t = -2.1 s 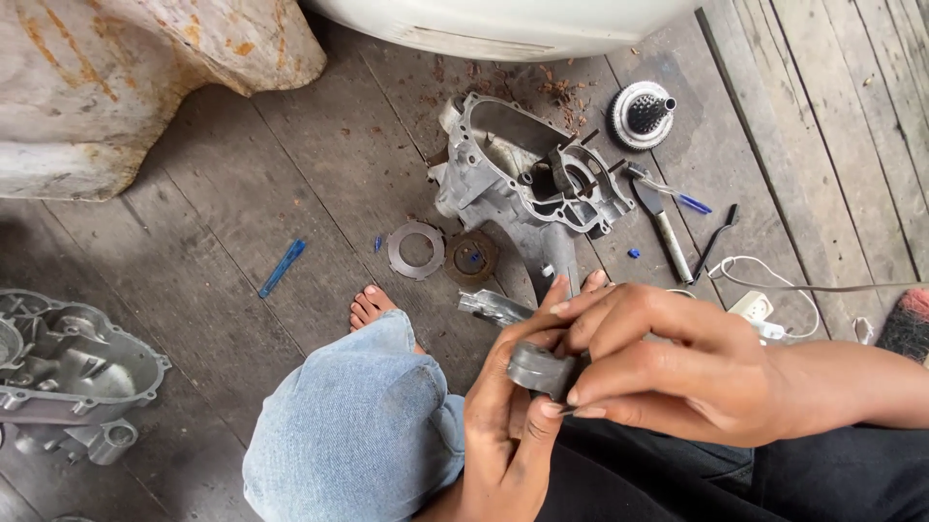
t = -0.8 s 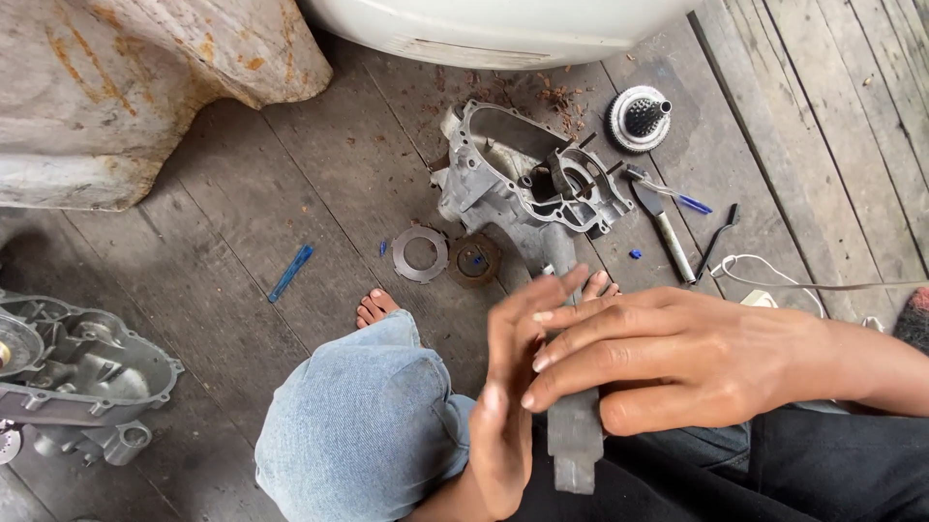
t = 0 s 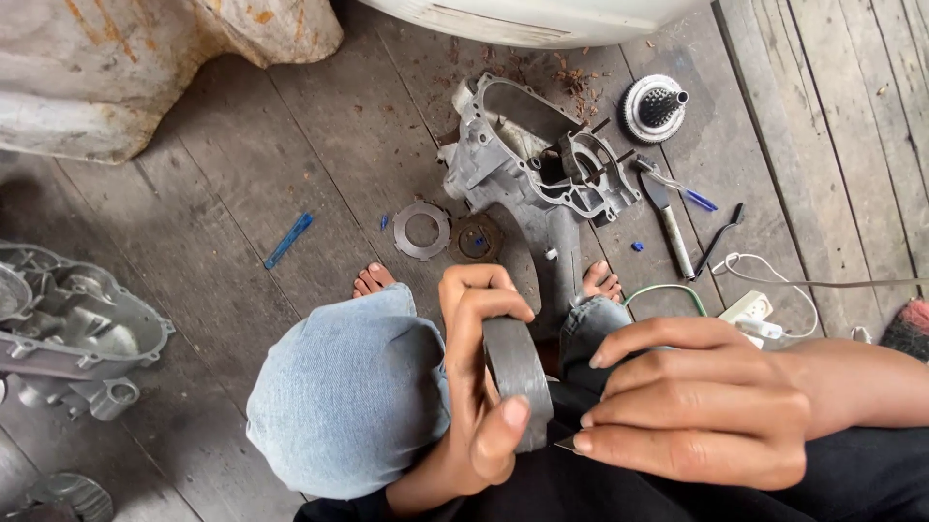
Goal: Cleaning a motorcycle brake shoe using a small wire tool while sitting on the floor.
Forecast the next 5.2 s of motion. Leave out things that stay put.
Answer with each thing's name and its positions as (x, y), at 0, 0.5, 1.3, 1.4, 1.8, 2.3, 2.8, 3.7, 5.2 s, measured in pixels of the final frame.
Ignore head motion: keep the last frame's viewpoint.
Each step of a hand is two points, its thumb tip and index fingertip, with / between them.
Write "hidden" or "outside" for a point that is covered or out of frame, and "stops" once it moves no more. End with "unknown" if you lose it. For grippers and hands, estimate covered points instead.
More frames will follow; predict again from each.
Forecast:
grey curved brake shoe: (517, 377) (529, 374) (528, 369) (529, 370) (533, 364) (533, 361) (532, 367) (535, 372) (541, 372)
small thin wire tool: (566, 447) (558, 440) (555, 428) (557, 427) (561, 420) (559, 412) (555, 422) stops
left hand: (530, 403)/(536, 316) (539, 399)/(550, 324) (536, 390)/(547, 322) (538, 389)/(548, 321) (545, 386)/(549, 321) (547, 382)/(549, 318) (544, 384)/(549, 320) (547, 389)/(553, 331) (555, 392)/(561, 335)
right hand: (600, 450)/(588, 441) (581, 447)/(581, 441) (576, 432)/(574, 437) (572, 429)/(577, 434) (582, 431)/(584, 434) (579, 424)/(580, 425) stops

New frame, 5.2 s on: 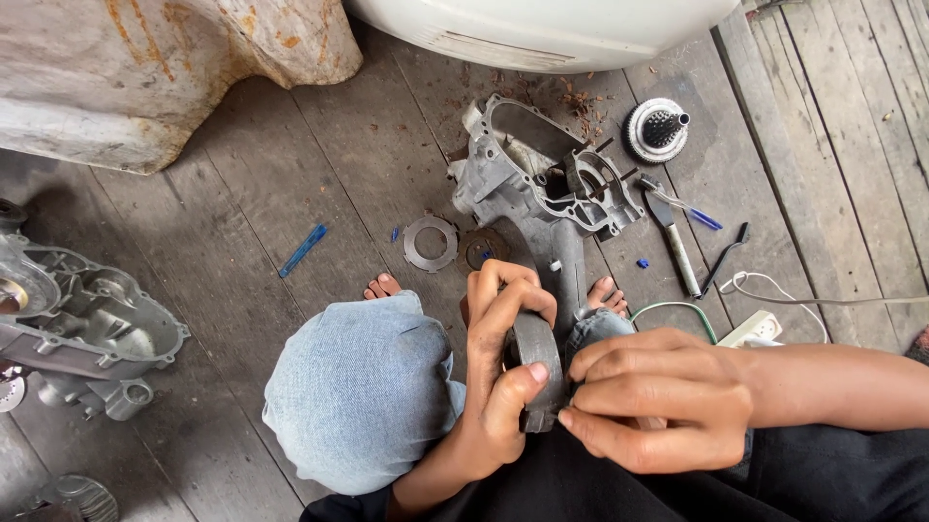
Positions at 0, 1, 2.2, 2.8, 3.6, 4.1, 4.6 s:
grey curved brake shoe: (537, 360) (534, 359) (519, 350) (533, 363) stops
small thin wire tool: (555, 413) (551, 416) (575, 390) (590, 368) (579, 362) stops
left hand: (549, 376)/(557, 327) (548, 377)/(556, 331) (536, 374)/(507, 288) (578, 424)/(526, 344) (567, 405)/(508, 337) stops
right hand: (567, 413)/(584, 423) (568, 414)/(585, 427) (586, 392)/(597, 394) (606, 382)/(617, 375) (599, 373)/(597, 366) (617, 360)/(604, 357) (620, 374)/(608, 353)

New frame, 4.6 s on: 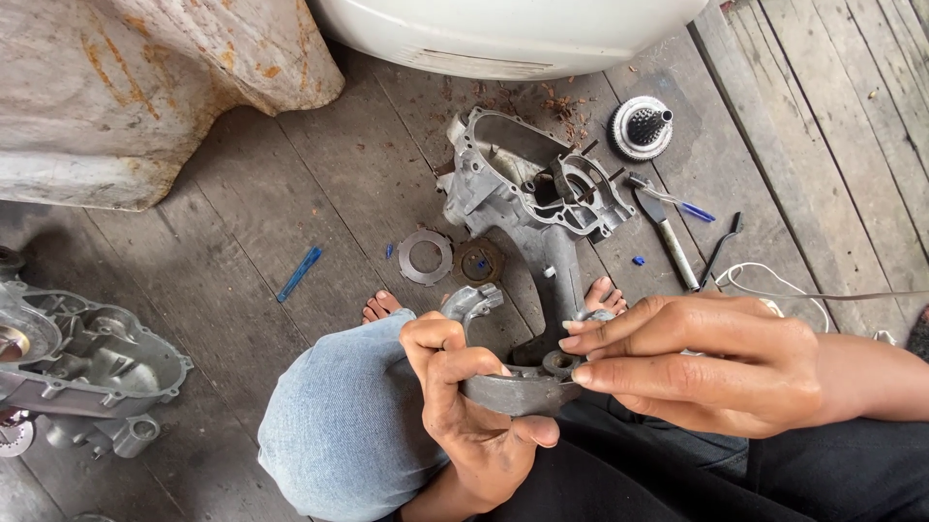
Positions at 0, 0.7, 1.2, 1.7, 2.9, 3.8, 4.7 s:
grey curved brake shoe: (515, 391) (515, 383) (509, 376) (516, 375) (526, 326) (538, 336) (549, 347)
small thin wire tool: (568, 383) (562, 376) (559, 375) (563, 371) (574, 316) (600, 320) (609, 340)
left hand: (553, 434)/(502, 366) (557, 430)/(504, 359) (562, 410)/(500, 357) (570, 412)/(506, 354) (574, 339)/(514, 301) (599, 365)/(529, 312) (617, 386)/(540, 322)
right hand: (609, 395)/(594, 376) (597, 381)/(585, 366) (586, 379)/(579, 365) (594, 379)/(586, 363) (595, 316)/(598, 305) (626, 319)/(629, 313) (637, 341)/(638, 327)

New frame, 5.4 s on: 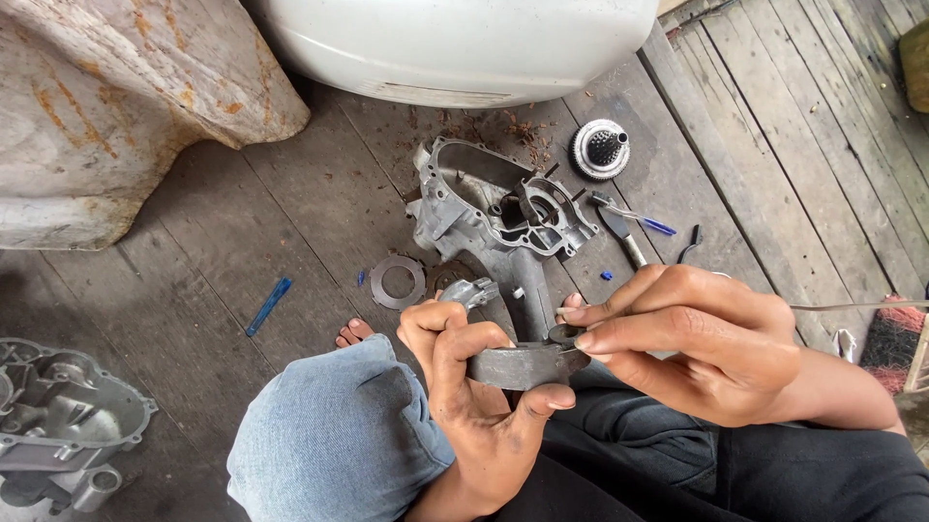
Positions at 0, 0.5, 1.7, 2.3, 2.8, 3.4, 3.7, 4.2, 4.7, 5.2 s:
grey curved brake shoe: (523, 365) (515, 364) (515, 376) (515, 375) (514, 369) (513, 369) (510, 370) (507, 372) (501, 381) (515, 390)
small thin wire tool: (570, 349) (565, 344) (575, 358) (582, 365) (582, 376) (568, 379) (564, 382) (566, 375) (569, 381) (572, 395)
left hand: (580, 401)/(508, 340) (580, 397)/(504, 342) (568, 423)/(499, 351) (571, 420)/(502, 351) (558, 409)/(494, 344) (557, 405)/(496, 344) (560, 409)/(493, 344) (555, 410)/(491, 350) (557, 424)/(490, 358) (582, 442)/(503, 368)
right hand: (595, 350)/(597, 333) (590, 347)/(594, 332) (598, 356)/(602, 350) (607, 364)/(610, 356) (608, 375)/(613, 363) (589, 409)/(595, 380) (592, 401)/(590, 385) (588, 384)/(593, 372) (594, 395)/(596, 385) (599, 403)/(601, 381)

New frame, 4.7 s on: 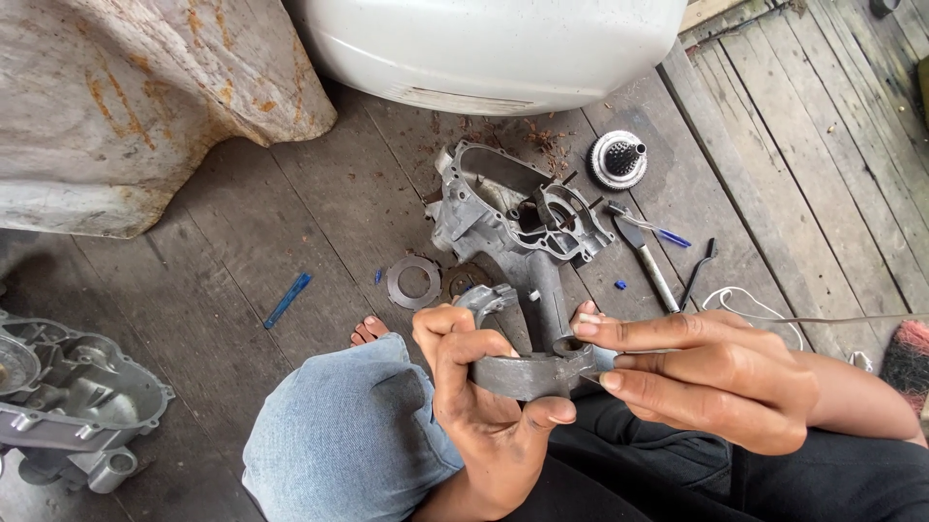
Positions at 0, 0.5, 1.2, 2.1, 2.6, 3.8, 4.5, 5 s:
grey curved brake shoe: (525, 376) (539, 385) (546, 380) (546, 371) (548, 373) (547, 369) (552, 377) (555, 380)
small thin wire tool: (591, 380) (594, 393) (609, 370) (594, 363) (596, 371) (594, 355) (601, 350) (601, 391)
left hand: (582, 417)/(513, 354) (606, 437)/(527, 364) (608, 429)/(538, 361) (610, 417)/(534, 353) (614, 422)/(538, 355) (616, 406)/(535, 355) (622, 426)/(542, 361) (624, 428)/(542, 362)
right hand: (616, 395)/(618, 384) (621, 402)/(625, 380) (628, 378)/(630, 359) (623, 369)/(622, 354) (627, 383)/(625, 359) (624, 376)/(620, 348) (629, 379)/(630, 352) (627, 404)/(625, 373)

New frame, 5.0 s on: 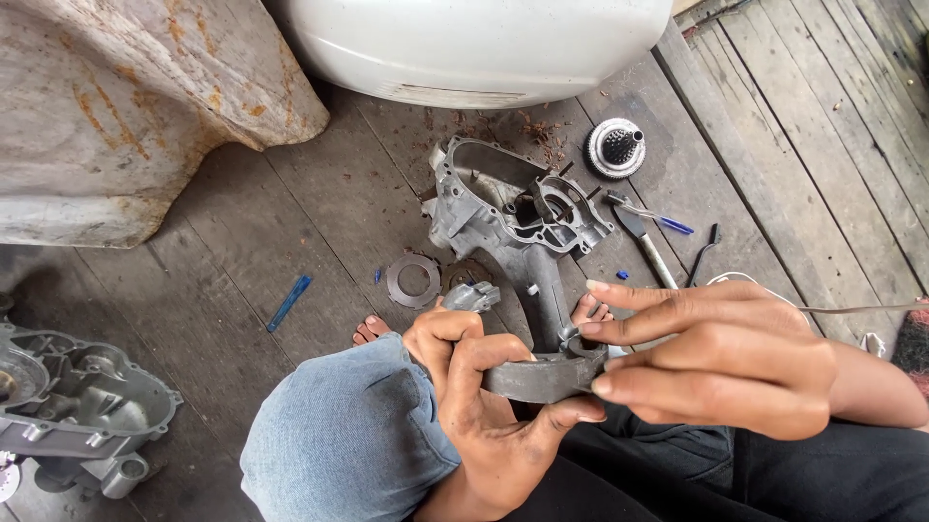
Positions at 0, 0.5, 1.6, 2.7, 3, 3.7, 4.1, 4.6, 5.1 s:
grey curved brake shoe: (540, 378) (537, 374) (534, 370) (523, 360) (527, 362) (519, 364) (520, 357) (537, 354) (557, 336)
small thin wire tool: (586, 389) (585, 374) (584, 363) (564, 349) (570, 368) (558, 353) (560, 358) (587, 337) (576, 312)
left hand: (609, 427)/(528, 360) (607, 417)/(526, 362) (600, 400)/(525, 358) (594, 380)/(516, 347) (594, 384)/(517, 348) (590, 380)/(511, 348) (589, 370)/(513, 343) (562, 364)/(520, 337) (586, 377)/(541, 340)
right hand: (614, 401)/(609, 370) (611, 384)/(607, 354) (607, 375)/(601, 349) (593, 369)/(583, 343) (595, 374)/(589, 353) (586, 362)/(581, 339) (587, 360)/(584, 343) (607, 330)/(613, 324) (586, 307)/(594, 297)

